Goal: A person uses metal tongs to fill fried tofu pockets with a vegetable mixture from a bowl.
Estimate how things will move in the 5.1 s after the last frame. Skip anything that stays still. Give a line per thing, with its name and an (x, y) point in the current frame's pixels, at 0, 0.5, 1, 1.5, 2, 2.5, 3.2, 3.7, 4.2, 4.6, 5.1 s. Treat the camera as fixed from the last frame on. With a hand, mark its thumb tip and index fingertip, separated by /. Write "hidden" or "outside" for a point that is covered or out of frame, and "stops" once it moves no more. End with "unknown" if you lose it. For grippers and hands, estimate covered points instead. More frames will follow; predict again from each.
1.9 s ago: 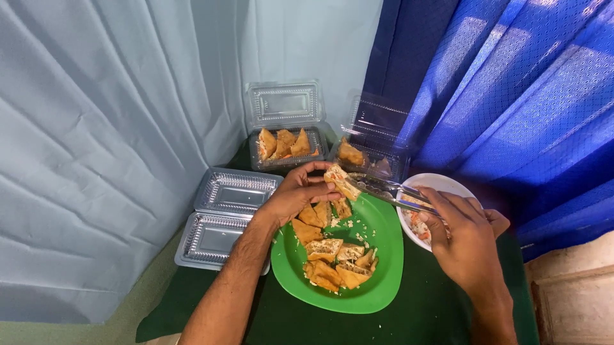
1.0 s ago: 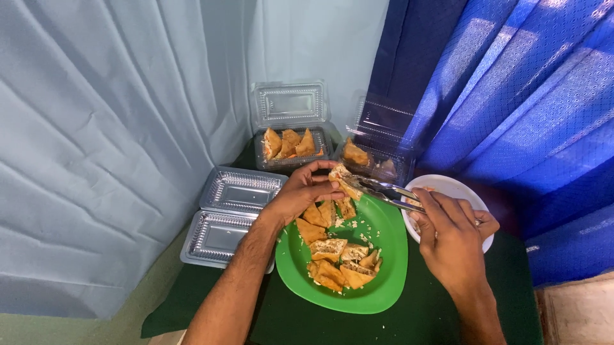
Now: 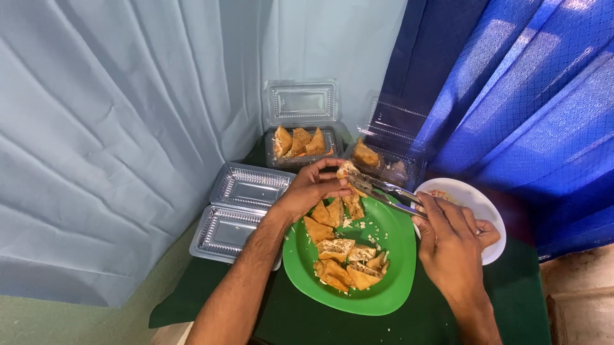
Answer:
left hand: (345, 185)/(347, 164) (346, 185)/(349, 164) (344, 183)/(347, 162) (340, 179)/(343, 160) (338, 175)/(337, 155) (341, 179)/(346, 160) (341, 181)/(346, 161) (341, 181)/(344, 163) (342, 182)/(347, 161) (343, 180)/(345, 164) (342, 174)/(342, 162)

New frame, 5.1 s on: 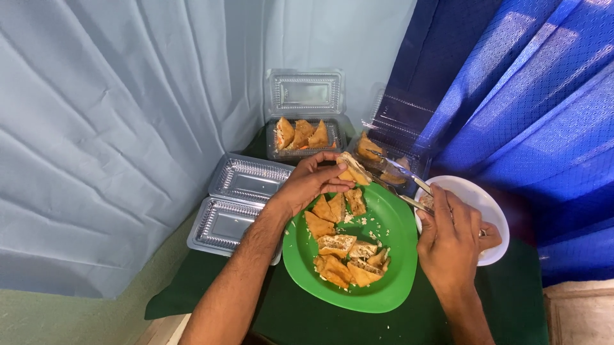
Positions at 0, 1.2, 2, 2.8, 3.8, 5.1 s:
metal tongs: (414, 192) (418, 191) (489, 220) (492, 207) (415, 201) (407, 202)
left hand: (345, 168)/(345, 157) (341, 168)/(345, 156) (340, 167)/(344, 157) (340, 170)/(344, 159) (346, 174)/(355, 167) (343, 173)/(353, 156)
right hand: (428, 213)/(434, 188) (430, 213)/(438, 187) (510, 239)/(512, 216) (516, 229)/(514, 206) (436, 222)/(432, 201) (421, 216)/(419, 198)

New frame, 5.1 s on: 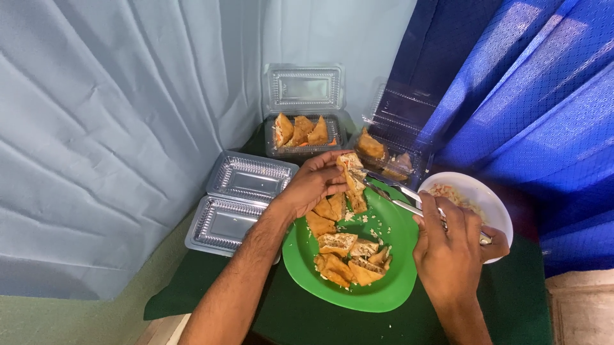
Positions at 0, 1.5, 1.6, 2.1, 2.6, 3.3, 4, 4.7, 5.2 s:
metal tongs: (409, 199) (409, 200) (409, 200) (409, 200) (405, 200) (405, 201) (408, 200) (411, 198) (461, 187)
right hand: (423, 213)/(421, 195) (424, 215)/(423, 196) (424, 217)/(424, 195) (424, 215)/(423, 195) (419, 219)/(417, 198) (420, 218)/(418, 199) (421, 214)/(422, 197) (427, 222)/(427, 193) (470, 213)/(482, 184)

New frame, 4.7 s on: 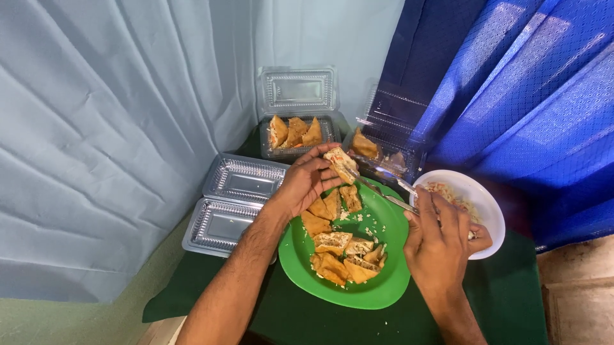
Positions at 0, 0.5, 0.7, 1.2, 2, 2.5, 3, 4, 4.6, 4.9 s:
metal tongs: (404, 195) (453, 184) (487, 203) (495, 220) (492, 217) (483, 210) (415, 202) (413, 195) stops
fried tofu pocket: (342, 166) (341, 163) (342, 162) (343, 165) (344, 166) (345, 167) (352, 175) stops
left hand: (330, 163)/(340, 146) (329, 161)/(338, 144) (329, 162)/(339, 145) (332, 163)/(341, 147) (332, 163)/(343, 149) (332, 166)/(344, 149) (343, 172)/(355, 155) stops
right hand: (420, 218)/(419, 190) (462, 209)/(472, 180) (501, 224)/(509, 197) (513, 233)/(509, 219) (508, 233)/(505, 221) (502, 228)/(501, 209) (429, 221)/(426, 199) (436, 222)/(430, 197) (431, 214)/(428, 195) (429, 217)/(424, 196)

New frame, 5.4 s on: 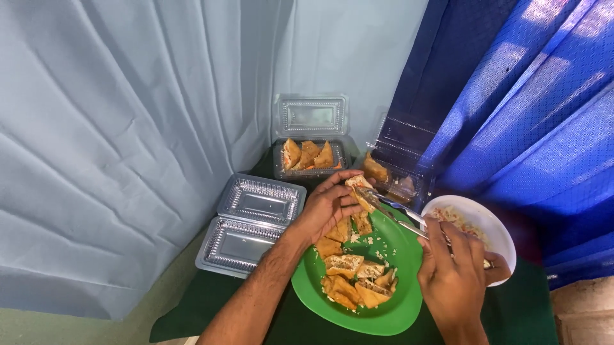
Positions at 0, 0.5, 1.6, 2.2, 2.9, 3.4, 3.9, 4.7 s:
metal tongs: (416, 222) (417, 223) (418, 222) (484, 215) (498, 245) (500, 243) (496, 243) (477, 234)
right hand: (430, 241)/(427, 221) (429, 237)/(428, 220) (429, 235)/(431, 219) (491, 240)/(505, 216) (512, 261)/(513, 241) (526, 261)/(514, 250) (515, 261)/(506, 248) (499, 253)/(494, 234)

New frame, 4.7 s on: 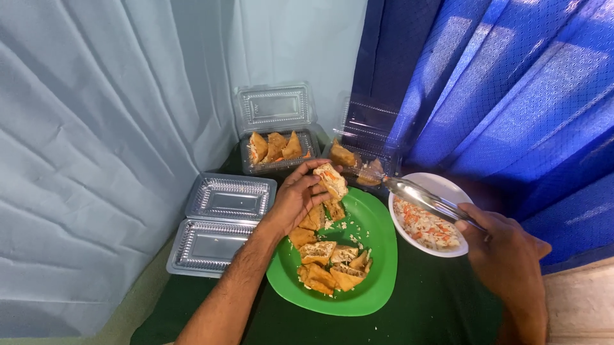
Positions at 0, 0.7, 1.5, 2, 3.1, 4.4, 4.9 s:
metal tongs: (443, 208) (396, 200) (403, 196) (390, 203) (386, 204) stops
right hand: (464, 223)/(459, 205) (409, 222)/(410, 198) (412, 221)/(423, 192) (404, 221)/(405, 200) (397, 219)/(401, 200) stops

